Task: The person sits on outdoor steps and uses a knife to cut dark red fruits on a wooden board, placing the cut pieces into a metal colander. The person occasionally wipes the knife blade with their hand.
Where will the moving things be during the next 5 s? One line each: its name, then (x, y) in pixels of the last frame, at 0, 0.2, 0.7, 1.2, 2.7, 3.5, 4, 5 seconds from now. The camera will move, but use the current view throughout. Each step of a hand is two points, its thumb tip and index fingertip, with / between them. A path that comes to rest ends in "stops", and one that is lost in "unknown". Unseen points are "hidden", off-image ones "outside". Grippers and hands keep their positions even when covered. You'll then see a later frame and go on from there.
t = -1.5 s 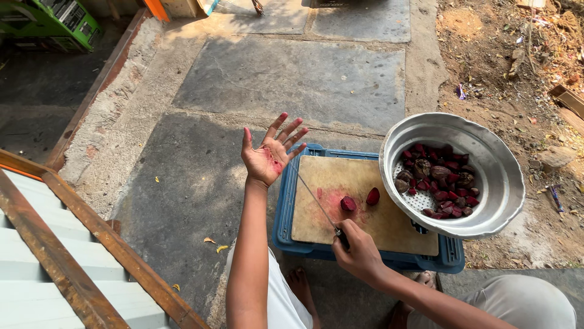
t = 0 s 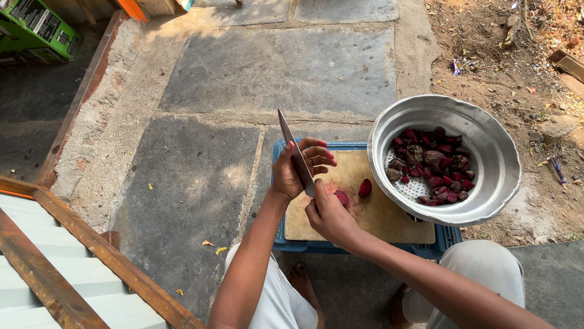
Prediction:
large kitchen knife with black handle: (304, 172) (303, 171) (301, 171) (315, 172) (348, 162) (362, 154) (341, 176) (345, 208)
halved dark red beet: (340, 197) (340, 197) (340, 197) hidden hidden hidden (325, 192) (316, 183)
left hand: (288, 143)/(322, 145) (298, 148)/(306, 163) (303, 149)/(294, 166) (272, 135)/(309, 132) (294, 146)/(327, 152) (332, 202)/(344, 200) (326, 192)/(324, 186) (322, 185)/(319, 182)
right hand: (310, 205)/(317, 194) (308, 204)/(317, 195) (309, 205)/(316, 196) (318, 194)/(324, 192) (342, 179)/(341, 168) (356, 171)/(358, 168) (343, 189)/(348, 187) (348, 224)/(352, 215)

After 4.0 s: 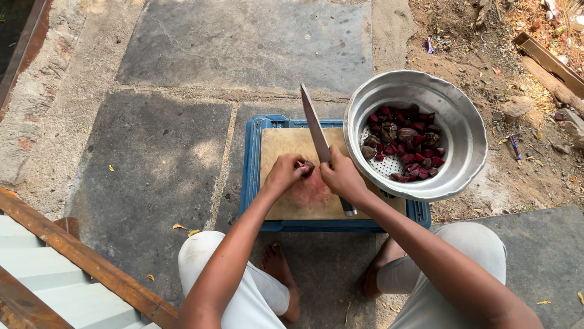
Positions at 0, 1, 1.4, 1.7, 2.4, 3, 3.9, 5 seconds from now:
large kitchen knife with black handle: (324, 152) (326, 184) (323, 176) (321, 162) (314, 165) (322, 167) (342, 128) (316, 175)
halved dark red beet: (307, 168) (295, 159) (301, 167) (301, 167) (302, 164) (306, 169) (321, 178) (304, 164)
left hand: (308, 169)/(306, 162) (303, 161)/(300, 158) (302, 164)/(299, 157) (302, 170)/(300, 162) (305, 168)/(303, 162) (307, 170)/(304, 156) (319, 181)/(322, 176) (300, 168)/(299, 164)
right hand: (326, 165)/(331, 163) (329, 200)/(333, 191) (325, 187)/(330, 186) (323, 168)/(328, 168) (316, 174)/(321, 174) (323, 175)/(328, 176) (343, 142)/(345, 142) (312, 184)/(320, 182)

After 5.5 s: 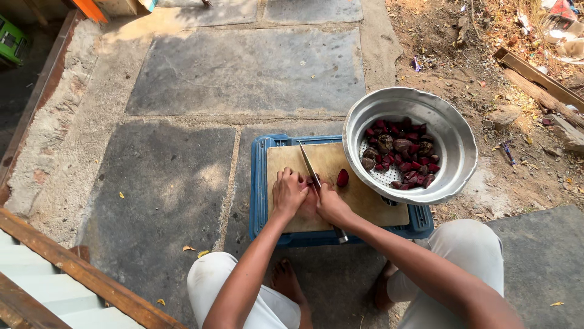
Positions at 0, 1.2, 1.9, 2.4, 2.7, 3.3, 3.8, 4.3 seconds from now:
large kitchen knife with black handle: (318, 187) (380, 120) (340, 144) (328, 178) (320, 179) (319, 179) (334, 201) (333, 177)
dark red beet wedge: (342, 178) hidden (327, 172) (314, 181) (311, 175) (309, 175) (313, 176) (317, 185)
left hand: (307, 188)/(301, 181) (342, 189)/(347, 180) (325, 178)/(326, 168) (309, 184)/(307, 175) (314, 181)/(310, 175) (311, 180)/(306, 175) (316, 181)/(309, 175) (310, 180)/(313, 167)
right hand: (319, 193)/(322, 190) (373, 132)/(372, 136) (340, 154)/(343, 157) (327, 181)/(334, 186) (322, 188)/(328, 191) (320, 190)/(328, 189) (338, 216)/(342, 204) (335, 185)/(340, 188)

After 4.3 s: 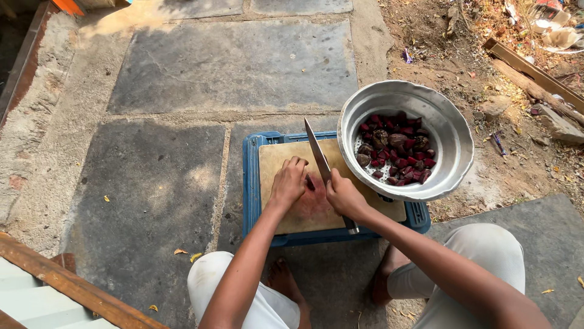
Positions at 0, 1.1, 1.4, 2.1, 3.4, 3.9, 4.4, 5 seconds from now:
large kitchen knife with black handle: (326, 174) (314, 190) (316, 208) (328, 143) (311, 176) (318, 192) (351, 137) (549, 115)
dark red beet wedge: (309, 183) (301, 180) (297, 175) (276, 153) (295, 172) (290, 170) (309, 174) hidden
left hand: (302, 178)/(305, 164) (302, 181)/(297, 178) (300, 177)/(297, 170) (286, 151)/(283, 146) (298, 176)/(295, 171) (294, 170)/(287, 172) (305, 180)/(308, 170) (395, 142)/(399, 127)
right hand: (328, 182)/(332, 185) (316, 202)/(322, 203) (316, 213)/(322, 214) (325, 156)/(324, 159) (313, 183)/(319, 186) (321, 206)/(322, 190) (349, 149)/(355, 152) (534, 122)/(532, 121)

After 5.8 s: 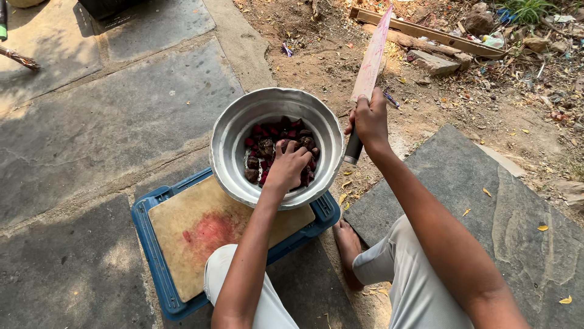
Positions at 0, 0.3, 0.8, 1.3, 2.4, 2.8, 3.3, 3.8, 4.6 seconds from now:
large kitchen knife with black handle: (364, 87) (362, 86) (360, 93) (242, 172) (203, 232) (208, 242) (202, 239) (224, 260) (215, 240)
small unpeeled beet: hidden hidden (250, 160) (203, 220) (192, 248) (194, 247) (195, 248) stops
left hand: (292, 170)/(306, 160) (293, 171)/(302, 168) (256, 170)/(250, 155) (204, 224)/(202, 210) (200, 251)/(191, 242) (198, 251)/(191, 246) (199, 252)/(192, 248) (199, 250)/(195, 248) (203, 251)/(197, 246)
right hand: (360, 95)/(357, 97) (360, 93)/(357, 96) (359, 102)/(357, 103) (246, 182)/(251, 185) (206, 238)/(217, 237) (210, 245)/(217, 246) (205, 245)/(211, 244) (227, 266)/(234, 266) (220, 250)/(223, 248)

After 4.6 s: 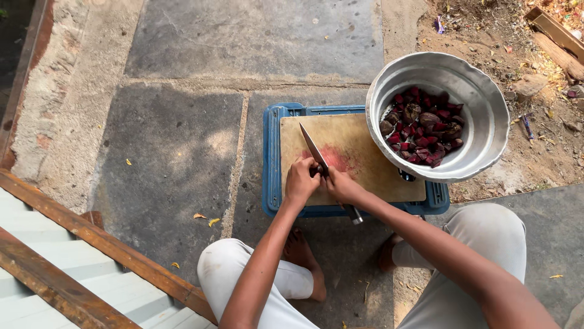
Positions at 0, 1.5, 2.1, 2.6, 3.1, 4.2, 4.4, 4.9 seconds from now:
large kitchen knife with black handle: (326, 170) (350, 200) (341, 175) (338, 170) (338, 175) (330, 175) (332, 184) (330, 170)
small unpeeled beet: (316, 169) (305, 172) (308, 163) (312, 165) (304, 165) (313, 164) stops
left hand: (319, 174)/(315, 167) (306, 180)/(303, 163) (311, 168)/(306, 160) (315, 166)/(311, 158) (304, 174)/(303, 157) (317, 166)/(311, 161) stops
right hand: (327, 181)/(329, 180) (365, 224)/(366, 214) (351, 185)/(354, 189) (338, 172)/(344, 179) (339, 180)/(343, 185) (333, 186)/(339, 185) (337, 200)/(340, 194) (332, 180)/(328, 177)

